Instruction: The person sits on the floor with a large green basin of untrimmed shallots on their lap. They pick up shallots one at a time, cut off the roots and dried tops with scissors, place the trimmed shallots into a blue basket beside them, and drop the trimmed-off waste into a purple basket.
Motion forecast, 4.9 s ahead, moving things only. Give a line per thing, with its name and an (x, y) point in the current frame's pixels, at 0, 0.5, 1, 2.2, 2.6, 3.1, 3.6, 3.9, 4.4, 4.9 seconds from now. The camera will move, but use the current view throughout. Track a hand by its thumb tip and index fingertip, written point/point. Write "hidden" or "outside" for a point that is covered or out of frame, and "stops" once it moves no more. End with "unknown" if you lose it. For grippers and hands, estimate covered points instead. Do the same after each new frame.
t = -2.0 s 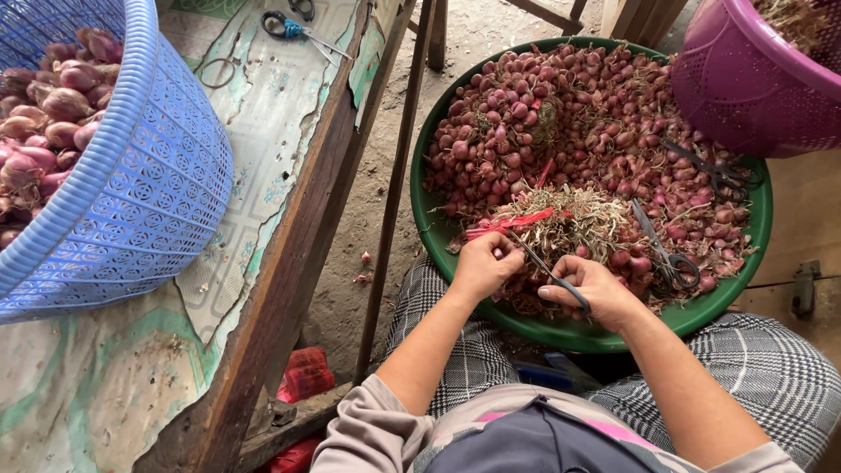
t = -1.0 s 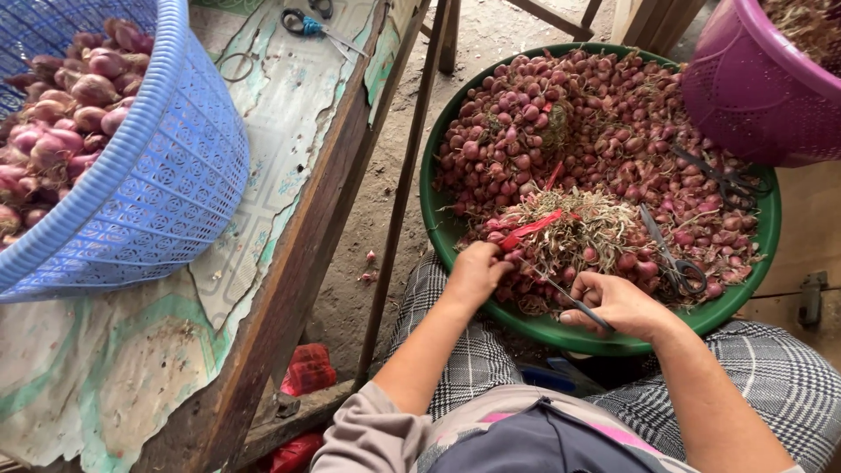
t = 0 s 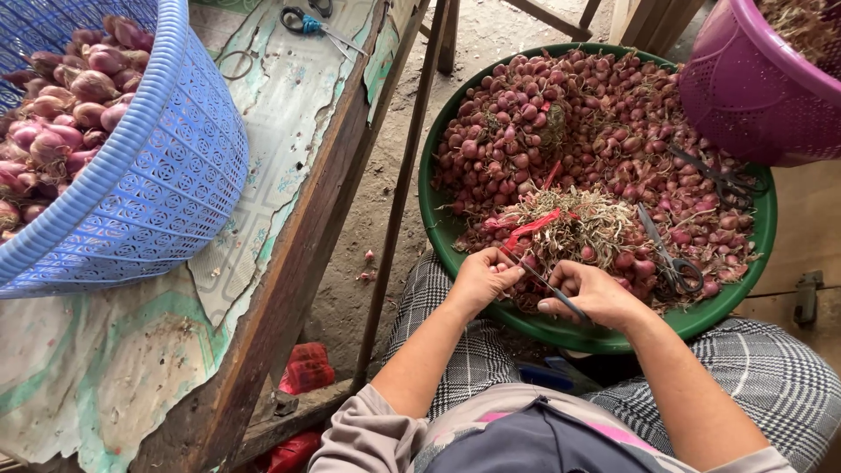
dark-handled scissors: (551, 288) (553, 288) (576, 292) (577, 295) (590, 297) (587, 281) (501, 223) (529, 215) (580, 272) (537, 273)
left hand: (521, 269)/(512, 270) (521, 270)/(510, 270) (536, 269)/(521, 262) (530, 268)/(519, 252) (526, 264)/(521, 261) (522, 265)/(534, 265) (456, 207)/(450, 211) (193, 16)/outside (500, 228)/(502, 206) (505, 238)/(501, 238)
right hand: (544, 306)/(553, 293) (547, 306)/(560, 296) (571, 315)/(583, 302) (570, 319)/(584, 305) (589, 318)/(590, 303) (572, 296)/(575, 277) (482, 255)/(485, 205) (501, 236)/(513, 220) (555, 279)/(566, 266) (523, 286)/(534, 277)

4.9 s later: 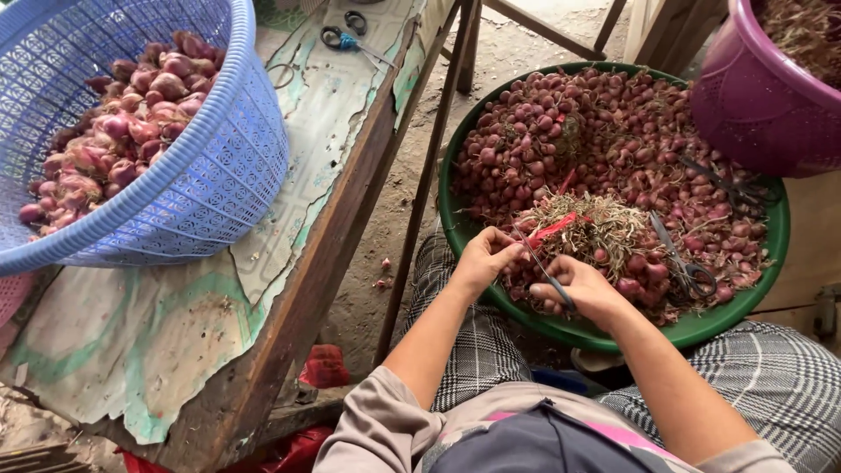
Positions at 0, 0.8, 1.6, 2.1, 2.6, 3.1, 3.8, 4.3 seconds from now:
dark-handled scissors: (549, 277) (573, 259) (574, 287) (588, 297) (575, 287) (579, 294) (605, 299) (579, 290)
small handful of trimmed shallots: hidden hidden (519, 245) (528, 270) hidden hidden hidden hidden
left hand: (518, 243)/(514, 243) (533, 264)/(530, 250) (529, 251)/(529, 253) (533, 263)/(521, 258) (529, 266)/(521, 264) (531, 257)/(526, 254) (541, 275)/(529, 260) (544, 266)/(546, 271)
right hand: (535, 289)/(546, 282) (554, 266)/(573, 237) (566, 305)/(575, 295) (580, 315)/(592, 304) (566, 304)/(577, 292) (569, 310)/(580, 297) (590, 311)/(595, 298) (569, 306)/(577, 295)

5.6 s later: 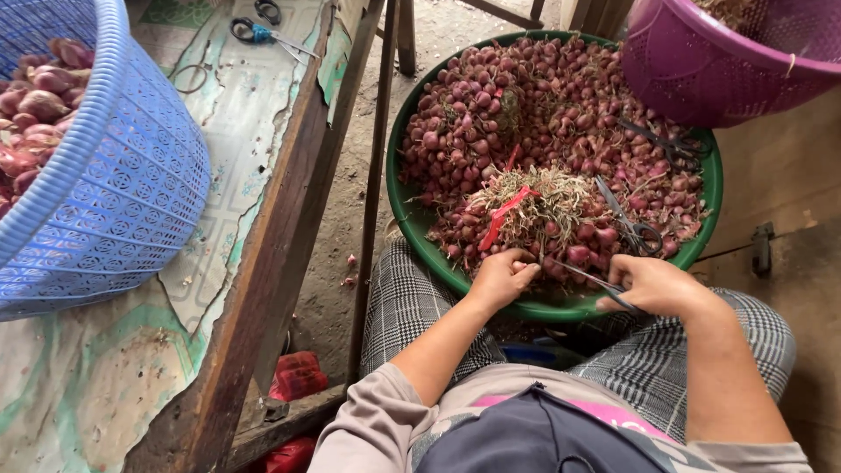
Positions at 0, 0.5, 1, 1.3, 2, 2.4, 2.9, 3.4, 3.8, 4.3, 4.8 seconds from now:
dark-handled scissors: (605, 284) (584, 282) (583, 285) (610, 287) (571, 286) (547, 280) (556, 279) (581, 282) (553, 264) (584, 261) (507, 262)
small handful of trimmed shallots: hidden (532, 267) (531, 273) (500, 276) (514, 269) (506, 268) (503, 269) (483, 259) (480, 270) (477, 272) (470, 271)
left hand: (537, 268)/(533, 261) (545, 258)/(546, 261) (548, 270)/(550, 271) (508, 245)/(515, 256) (525, 271)/(524, 255) (519, 274)/(513, 264) (518, 274)/(514, 260) (498, 259)/(499, 248) (484, 245)/(488, 245) (475, 237)/(491, 242) (471, 244)/(480, 244)
right hand: (602, 311)/(618, 290) (571, 297)/(581, 281) (571, 300)/(580, 285) (606, 316)/(623, 292) (568, 310)/(576, 290) (551, 309)/(565, 281) (546, 296)/(557, 283) (566, 300)/(571, 281) (534, 279)/(547, 257) (564, 262)/(578, 240) (512, 280)/(517, 250)

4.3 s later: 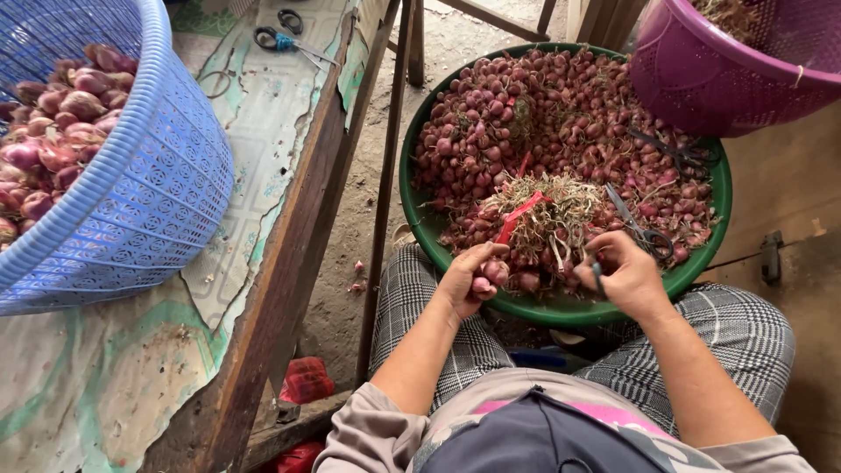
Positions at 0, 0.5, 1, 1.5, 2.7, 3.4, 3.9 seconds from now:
dark-handled scissors: (595, 267) (518, 267) (550, 260) (534, 252) (551, 260) (564, 278) (585, 269)
small handful of trimmed shallots: (489, 277) (481, 276) (512, 278) (510, 282) (516, 289) (534, 262) (530, 263)
left hand: (487, 242)/(502, 248) (483, 249)/(492, 249) (520, 254)/(527, 265) (518, 252)/(523, 266) (529, 273)/(534, 273) (546, 276)/(540, 262) (543, 271)/(540, 255)
right hand: (576, 268)/(589, 246) (523, 286)/(529, 256) (534, 272)/(546, 242) (533, 271)/(543, 244) (539, 271)/(547, 247) (564, 311)/(582, 276) (568, 289)/(586, 266)

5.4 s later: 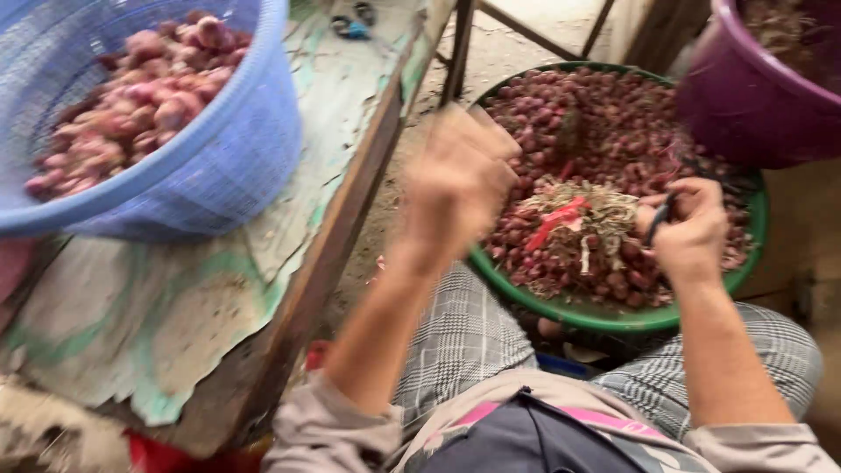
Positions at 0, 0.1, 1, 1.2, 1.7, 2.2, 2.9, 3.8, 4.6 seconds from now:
dark-handled scissors: (664, 208) (639, 224) (633, 224) (630, 228) (654, 226) (580, 260) (565, 246) (635, 280) (631, 272)
left hand: (489, 173)/(488, 162) (546, 212)/(553, 217) (546, 212)/(566, 187) (540, 212)/(563, 193) (559, 218)/(554, 202) (538, 214)/(534, 209) (540, 216)/(535, 213) (590, 239)/(574, 230) (576, 235)/(574, 234)
right hand: (633, 206)/(667, 187) (620, 225)/(659, 204) (605, 228)/(629, 200) (619, 230)/(630, 206) (630, 231)/(659, 208) (576, 270)/(578, 280) (565, 246)/(557, 260) (634, 293)/(634, 299) (623, 285)/(619, 284)

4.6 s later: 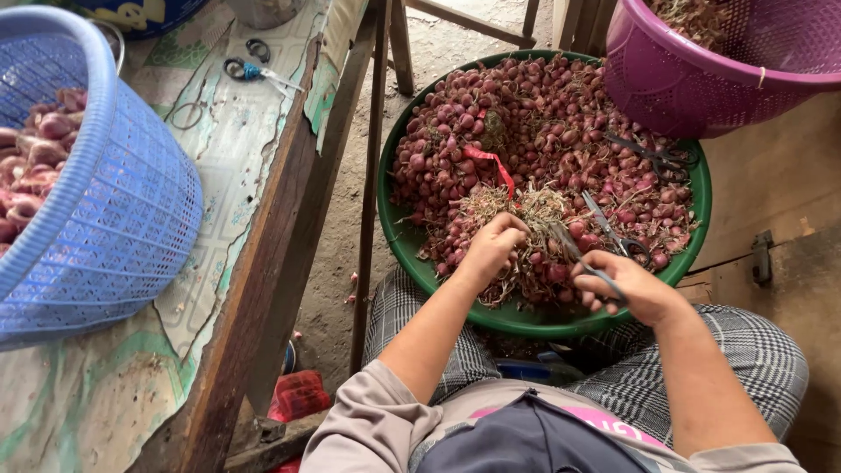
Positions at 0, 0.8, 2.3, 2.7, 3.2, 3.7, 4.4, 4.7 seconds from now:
dark-handled scissors: (583, 265) (555, 278) (557, 279) (554, 281) (543, 271) (540, 273) (566, 254) (562, 238)
left hand: (525, 236)/(525, 233) (529, 257)/(520, 258) (509, 258)/(497, 245) (508, 233)/(505, 240) (503, 240)/(502, 247) (513, 252)/(509, 256) (525, 233)/(523, 237) (505, 227)/(513, 221)
right hand: (576, 280)/(575, 277) (550, 292)/(557, 292) (547, 292)/(561, 282) (547, 295)/(562, 288) (541, 287)/(555, 286) (530, 284)/(550, 279) (550, 265)/(558, 235) (556, 252)/(560, 215)

